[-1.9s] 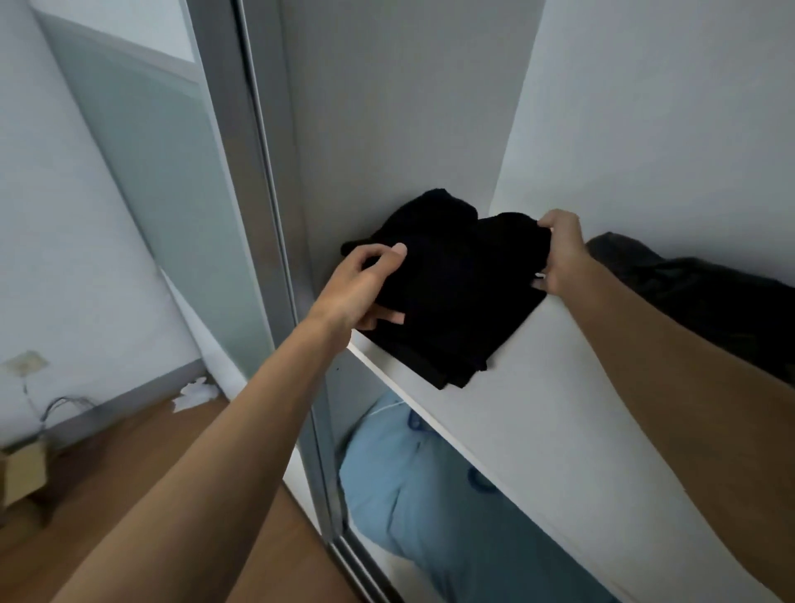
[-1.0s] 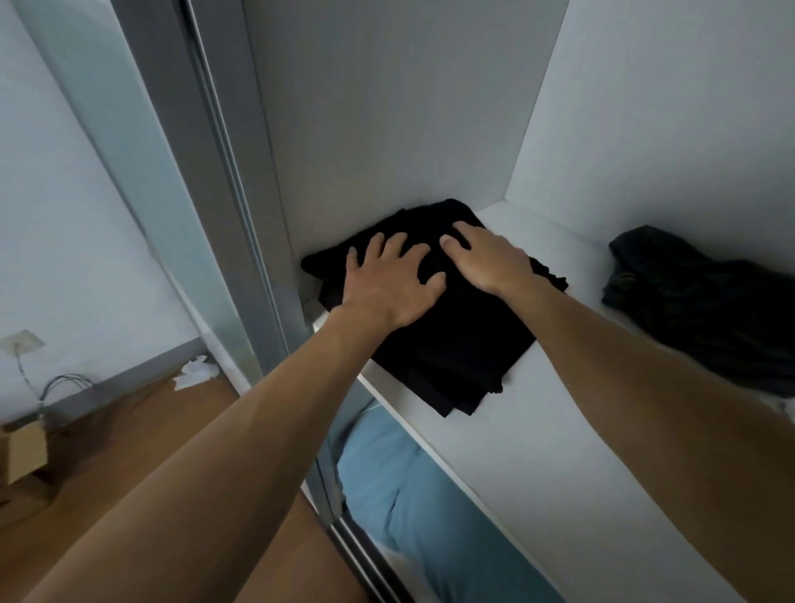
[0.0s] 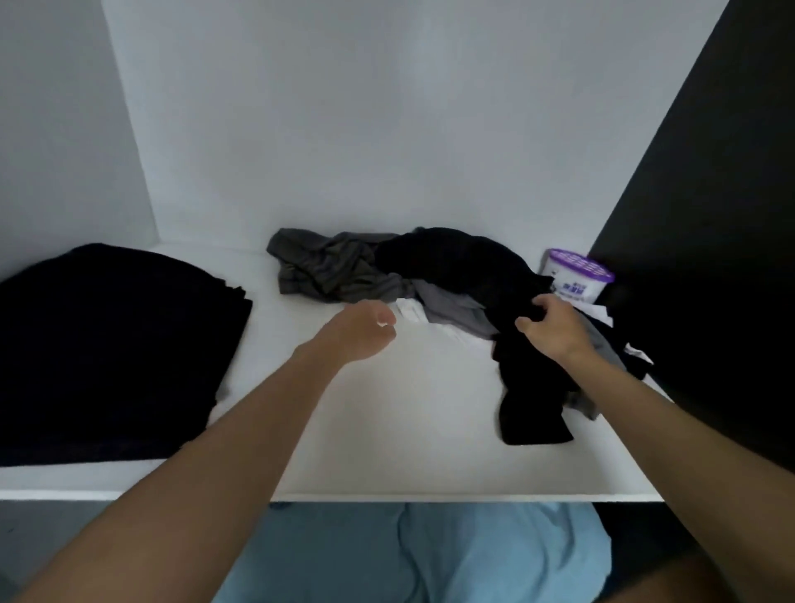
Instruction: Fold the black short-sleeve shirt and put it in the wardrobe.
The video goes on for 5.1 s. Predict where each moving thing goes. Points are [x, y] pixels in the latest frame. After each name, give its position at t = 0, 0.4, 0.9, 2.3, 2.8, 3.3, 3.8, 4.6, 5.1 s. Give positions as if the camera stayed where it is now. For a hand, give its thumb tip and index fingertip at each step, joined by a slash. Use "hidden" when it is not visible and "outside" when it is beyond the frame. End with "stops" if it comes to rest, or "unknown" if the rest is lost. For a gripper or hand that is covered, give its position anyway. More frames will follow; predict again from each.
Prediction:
black short-sleeve shirt: [497, 292] [503, 301] [517, 321] outside outside outside outside outside outside
left hand: [389, 329]/[393, 321] [456, 309]/[462, 314] [510, 292]/[511, 299] outside outside outside outside outside outside
right hand: [515, 321]/[534, 305] [537, 295]/[541, 297] [528, 381]/[535, 391] outside outside outside outside outside outside

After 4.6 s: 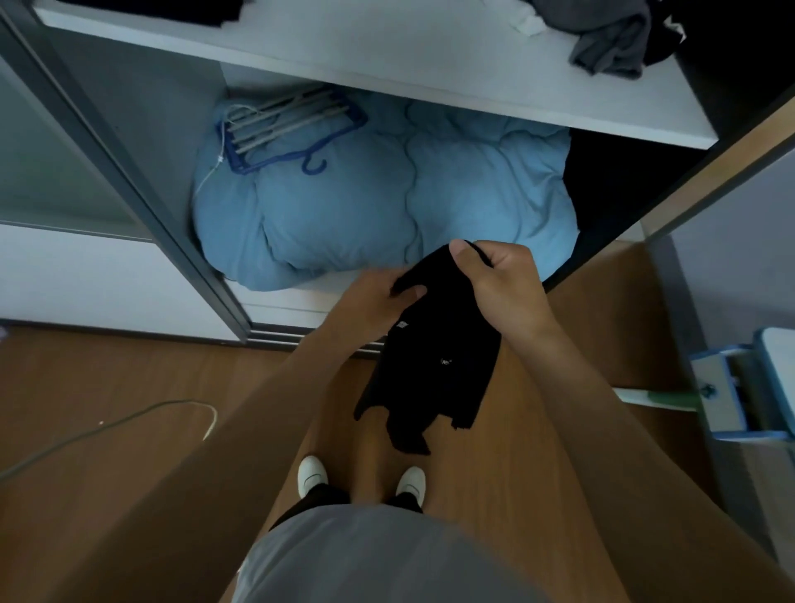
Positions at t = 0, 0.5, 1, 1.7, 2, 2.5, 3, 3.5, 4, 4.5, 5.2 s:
black short-sleeve shirt: [435, 348] [422, 353] [431, 311] [423, 327] [410, 333] [426, 338] [412, 360] [407, 325] [413, 385] [418, 376] [440, 370]
left hand: [420, 289]/[417, 302] [430, 272]/[431, 300] [375, 294]/[375, 305] [351, 290]/[350, 302] [338, 274]/[332, 278] [385, 288]/[386, 323] [415, 304]/[412, 317] [407, 319]/[402, 325] [423, 319]/[418, 334] [422, 307]/[418, 292] [404, 324]/[410, 315]
right hand: [456, 239]/[470, 285] [458, 298]/[445, 295] [491, 231]/[477, 256] [536, 261]/[520, 277] [526, 279]/[511, 305] [504, 288]/[492, 320] [430, 314]/[421, 315] [419, 363]/[422, 298] [428, 335]/[440, 317] [436, 320]/[451, 319] [424, 317]/[426, 315]

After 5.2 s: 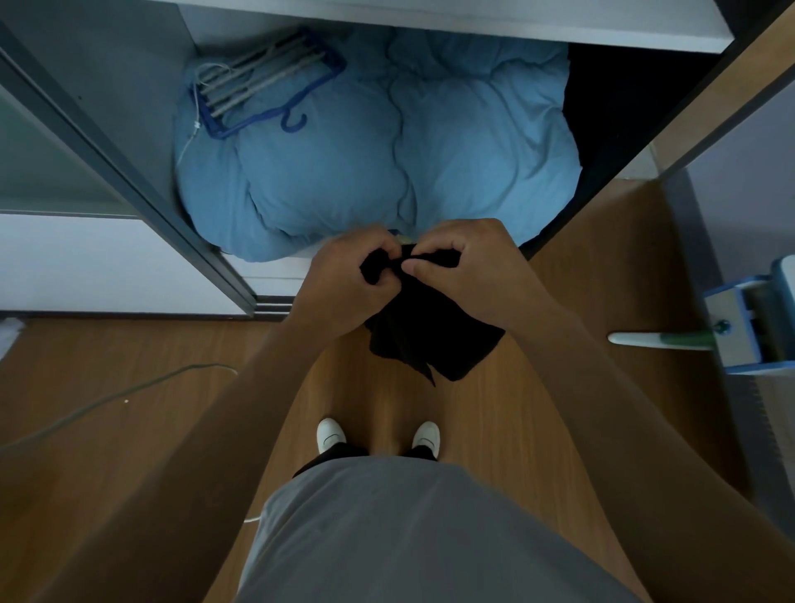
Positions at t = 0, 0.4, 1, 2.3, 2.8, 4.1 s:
black short-sleeve shirt: [429, 317] [417, 354] [418, 331] [387, 298] [392, 305] [425, 327]
left hand: [389, 273]/[394, 264] [387, 283]/[391, 278] [354, 298]/[359, 297] [284, 254]/[313, 244] [307, 244]/[320, 255] [372, 283]/[375, 289]
right hand: [407, 263]/[410, 261] [410, 269]/[408, 269] [410, 273]/[407, 269] [457, 250]/[436, 254] [395, 280]/[403, 279] [415, 294]/[444, 310]

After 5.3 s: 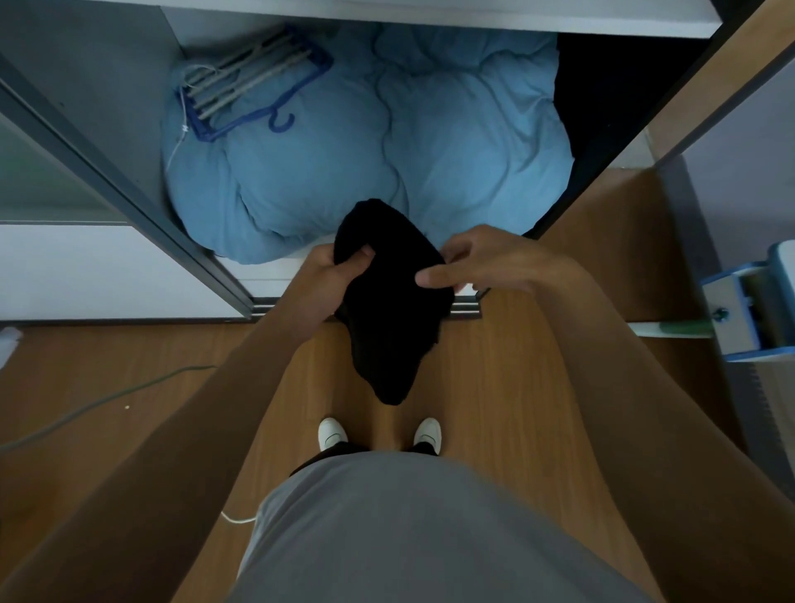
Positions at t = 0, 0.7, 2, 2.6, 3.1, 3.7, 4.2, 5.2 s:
black short-sleeve shirt: [391, 298] [390, 288] [409, 304] [396, 298] [395, 302] [392, 305] [398, 297] [367, 261]
left hand: [373, 245]/[383, 261] [360, 191]/[369, 199] [385, 246]/[390, 246] [364, 257]/[373, 258] [360, 246]/[366, 238] [347, 249]/[357, 242] [360, 279]/[368, 252] [310, 183]/[309, 183]
right hand: [414, 281]/[430, 280] [481, 232]/[428, 249] [502, 206]/[443, 217] [423, 253]/[418, 251] [453, 260]/[439, 262] [455, 259]/[442, 255] [447, 264]/[437, 266] [434, 253]/[429, 229]

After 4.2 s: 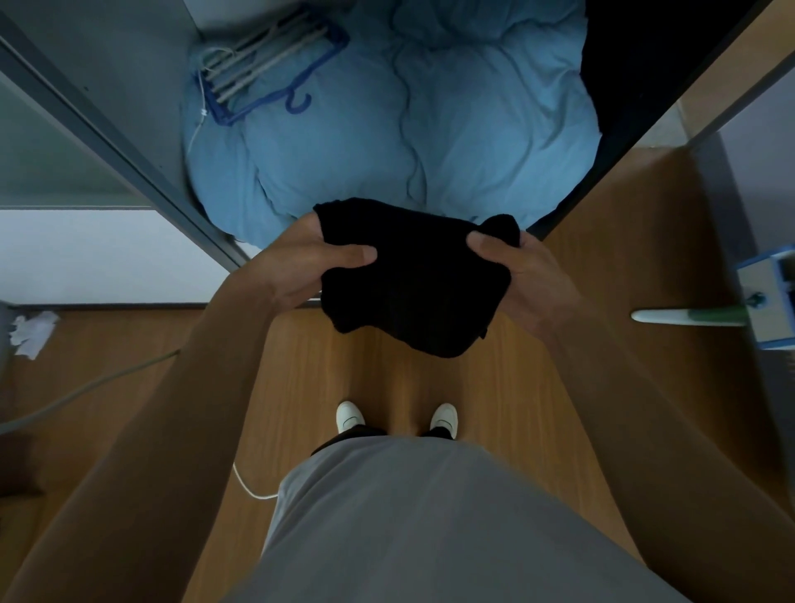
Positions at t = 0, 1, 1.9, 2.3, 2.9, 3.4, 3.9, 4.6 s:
black short-sleeve shirt: [416, 274] [388, 239] [394, 227] [431, 244] [365, 252] [354, 253] [302, 213] outside
left hand: [378, 254]/[387, 228] [327, 156]/[326, 156] [308, 133]/[322, 142] [381, 230]/[375, 208] [317, 184]/[320, 183] [301, 248]/[306, 208] [212, 193]/[223, 175] outside
right hand: [468, 240]/[456, 241] [453, 228]/[448, 204] [455, 196]/[458, 166] [475, 180]/[459, 164] [442, 209]/[426, 211] [407, 278]/[413, 230] [355, 194]/[344, 178] outside

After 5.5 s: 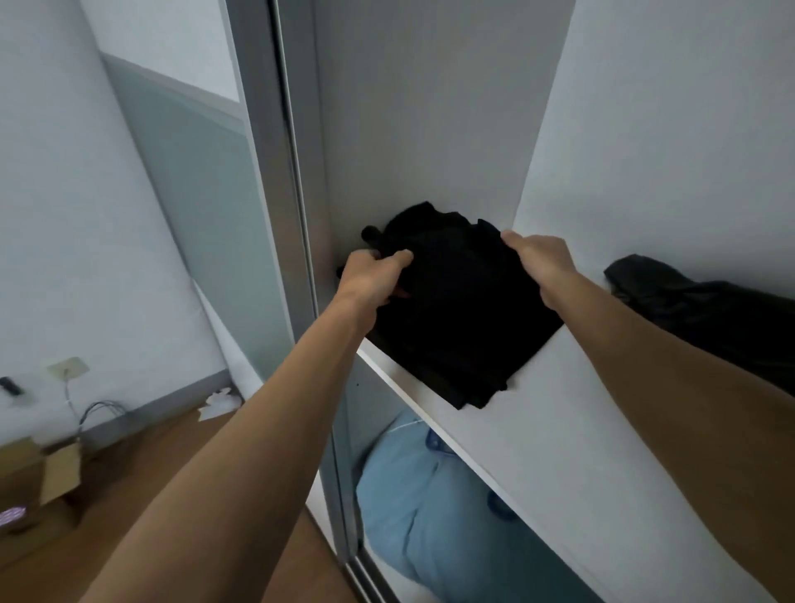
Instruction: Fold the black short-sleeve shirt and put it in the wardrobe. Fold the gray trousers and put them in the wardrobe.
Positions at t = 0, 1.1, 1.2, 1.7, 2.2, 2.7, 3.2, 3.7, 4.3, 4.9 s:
gray trousers: [708, 317] [708, 317] [708, 317] [708, 317] [708, 317] outside outside outside outside outside
left hand: [409, 246]/[405, 261] [453, 271]/[435, 253] [462, 276]/[435, 250] [631, 363]/[627, 329] outside/[790, 415] outside outside [730, 499]/outside [654, 509]/[656, 505] outside
right hand: [505, 232]/[506, 256] [470, 260]/[471, 247] [486, 272]/[488, 256] [724, 424]/[707, 418] outside outside outside outside outside outside

